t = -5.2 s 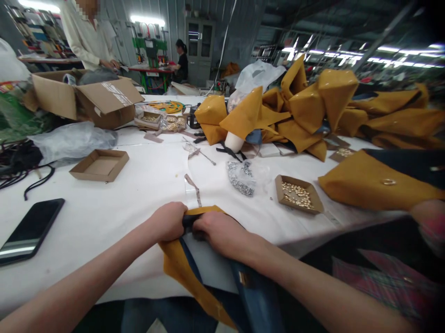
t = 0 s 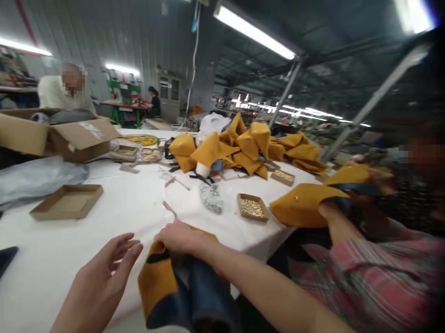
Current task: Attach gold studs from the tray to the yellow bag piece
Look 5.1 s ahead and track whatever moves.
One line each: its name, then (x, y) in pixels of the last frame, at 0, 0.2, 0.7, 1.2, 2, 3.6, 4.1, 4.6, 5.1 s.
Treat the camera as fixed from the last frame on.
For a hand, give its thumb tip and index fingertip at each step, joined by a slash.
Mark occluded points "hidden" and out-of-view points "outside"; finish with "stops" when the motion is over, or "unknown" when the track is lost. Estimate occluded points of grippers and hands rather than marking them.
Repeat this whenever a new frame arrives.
yellow and blue bag piece: (182, 282) (180, 297) (181, 296) (185, 296) (213, 304) (207, 300) (195, 310) (184, 290) (183, 289)
left hand: (135, 248)/(131, 242) (137, 260)/(135, 255) (152, 254)/(161, 254) (171, 271)/(176, 257) outside/(206, 279) outside/(189, 281) (166, 235)/(169, 255) (159, 250)/(156, 248) (151, 252)/(156, 247)
right hand: (166, 249)/(164, 249) (169, 252)/(164, 250) (172, 261)/(163, 255) (187, 259)/(180, 255) (231, 284)/(218, 279) (221, 276)/(204, 267) (176, 244)/(172, 248) (163, 236)/(161, 235) (151, 227)/(149, 226)

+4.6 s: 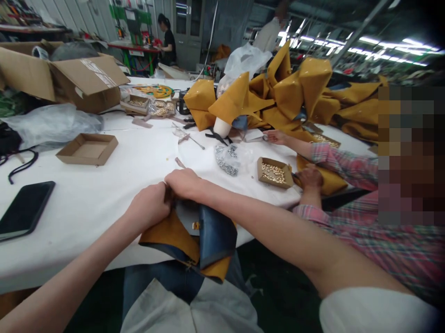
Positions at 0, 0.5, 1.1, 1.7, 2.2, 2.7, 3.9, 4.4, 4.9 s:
yellow and blue bag piece: (191, 233) (190, 233) (187, 223) (189, 222) (190, 228) (194, 234) (187, 225) (198, 229) (185, 223)
left hand: (170, 199)/(167, 197) (162, 200)/(167, 196) (163, 199)/(165, 196) (165, 200)/(168, 197) (166, 203)/(167, 195) (159, 202)/(162, 202) (185, 244)/(184, 202) (176, 225)/(188, 207) (183, 194)/(177, 198)
right hand: (174, 188)/(173, 187) (162, 179)/(160, 178) (168, 193)/(161, 182) (170, 197)/(166, 189) (172, 201)/(162, 194) (171, 199)/(169, 195) (196, 205)/(184, 200) (209, 199)/(200, 191) (201, 190)/(189, 178)

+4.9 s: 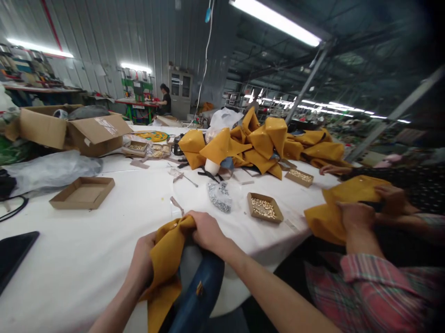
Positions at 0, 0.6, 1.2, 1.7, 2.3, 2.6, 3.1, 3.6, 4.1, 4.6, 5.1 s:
yellow and blue bag piece: (179, 276) (176, 278) (175, 275) (178, 272) (212, 300) (215, 306) (217, 311) (226, 305) (213, 298) (206, 264) (217, 243)
left hand: (177, 239)/(171, 243) (175, 242)/(172, 240) (172, 244)/(173, 237) (176, 232)/(175, 232) (173, 301)/(192, 280) (178, 317)/(200, 286) (191, 323)/(212, 287) (202, 317)/(221, 286) (184, 288)/(212, 259) (197, 256)/(207, 245) (238, 205)/(233, 206)
right hand: (196, 233)/(184, 220) (196, 223)/(190, 220) (194, 231)/(187, 224) (194, 231)/(190, 221) (229, 279)/(220, 265) (233, 288)/(223, 274) (236, 296)/(226, 298) (247, 302)/(235, 294) (221, 266)/(218, 254) (218, 247)/(216, 242) (220, 241)/(218, 240)

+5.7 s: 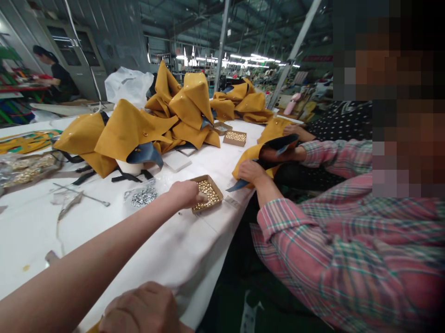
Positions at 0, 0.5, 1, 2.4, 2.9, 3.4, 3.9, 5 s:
yellow and blue bag piece: (96, 327) outside outside outside outside outside outside outside
left hand: (204, 203)/(192, 198) (199, 199)/(193, 196) (168, 212)/(172, 216) outside outside outside outside/(58, 323) outside/(60, 324)
right hand: (180, 218)/(186, 235) (114, 322)/(106, 332) outside outside (113, 315)/(98, 294) outside (64, 318)/(60, 311) (94, 300)/(90, 297)

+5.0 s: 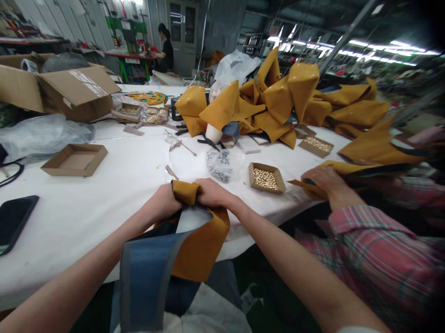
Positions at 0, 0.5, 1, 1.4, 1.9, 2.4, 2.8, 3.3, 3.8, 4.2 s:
yellow and blue bag piece: (175, 250) (194, 234) (215, 220) (228, 213) (232, 218) (243, 232) (223, 266) (212, 279) (210, 278) (208, 277)
gold stud: hidden hidden hidden hidden hidden hidden (225, 228) (222, 237) (222, 233) (220, 227)
left hand: (185, 202)/(185, 197) (189, 205)/(192, 203) (230, 202)/(223, 197) (263, 168)/(263, 171) (267, 181)/(265, 181) (260, 186)/(251, 193) (230, 227)/(229, 233) (223, 229)/(218, 245) (219, 229)/(210, 254) (184, 199)/(220, 224)
right hand: (196, 197)/(193, 195) (202, 201)/(195, 193) (226, 209)/(223, 209) (235, 211)/(229, 211) (225, 210)/(223, 213) (252, 233)/(243, 223) (242, 242)/(238, 230) (238, 252)/(231, 241) (234, 241)/(227, 236) (237, 234)/(229, 230)

